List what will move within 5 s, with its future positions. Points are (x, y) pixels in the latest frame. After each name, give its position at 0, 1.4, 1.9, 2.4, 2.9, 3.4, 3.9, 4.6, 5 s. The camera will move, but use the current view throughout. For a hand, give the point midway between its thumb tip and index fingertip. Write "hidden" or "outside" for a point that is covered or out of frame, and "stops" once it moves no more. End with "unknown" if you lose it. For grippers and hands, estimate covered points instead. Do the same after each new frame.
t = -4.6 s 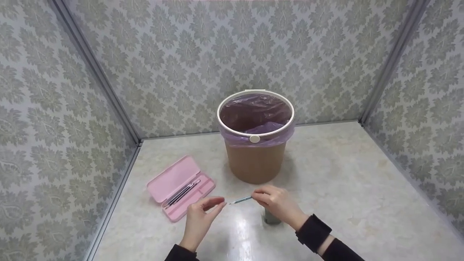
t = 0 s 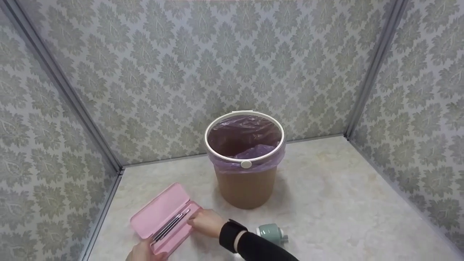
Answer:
green pencil sharpener: (269, 233) (269, 240) (270, 238) (269, 239) (270, 238) (271, 237) (265, 238) stops

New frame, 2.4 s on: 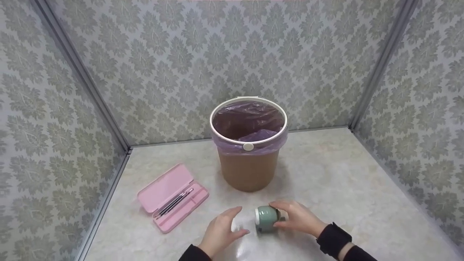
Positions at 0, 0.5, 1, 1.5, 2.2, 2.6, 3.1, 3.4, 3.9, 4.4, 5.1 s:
left hand: (241, 217) (260, 212) (261, 213) (255, 213) (252, 212) (255, 207) (257, 205) (256, 203) (243, 206) (252, 214) (256, 218)
right hand: (267, 212) (268, 213) (267, 213) (272, 215) (269, 213) (263, 216) (261, 218) (261, 218) (260, 221) (258, 225) (256, 226)

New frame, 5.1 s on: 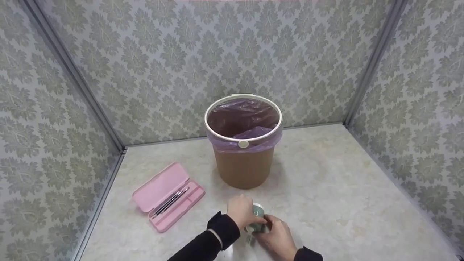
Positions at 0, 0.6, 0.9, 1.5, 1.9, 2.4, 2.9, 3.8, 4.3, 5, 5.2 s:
left hand: (253, 215) (247, 216) stops

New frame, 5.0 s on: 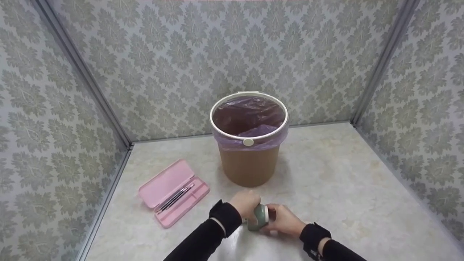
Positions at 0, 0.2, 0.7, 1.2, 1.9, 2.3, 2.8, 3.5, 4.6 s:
clear shavings drawer: hidden hidden hidden hidden hidden hidden hidden (273, 221) (294, 204)
right hand: (255, 219) (255, 220) (256, 221) (256, 220) (257, 220) (257, 220) (258, 220) (268, 218) (295, 203)

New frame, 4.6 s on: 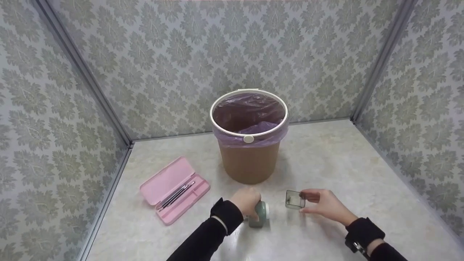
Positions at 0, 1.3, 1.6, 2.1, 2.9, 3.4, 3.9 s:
clear shavings drawer: (294, 200) (286, 102) (278, 104) (270, 109) hidden hidden hidden
right hand: (296, 199) (285, 104) (276, 106) (269, 106) (252, 104) (251, 106) (252, 108)

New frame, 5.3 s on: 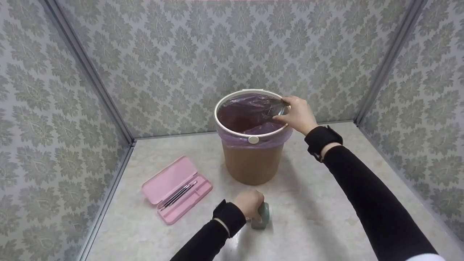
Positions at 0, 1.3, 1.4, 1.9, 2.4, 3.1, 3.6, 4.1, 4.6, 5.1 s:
clear shavings drawer: (278, 111) (290, 169) (290, 179) (287, 215) (278, 220) (275, 220) (270, 223) hidden hidden hidden
right hand: (273, 108) (292, 171) (292, 181) (288, 212) (278, 217) (271, 215) (262, 216) (259, 217) stops

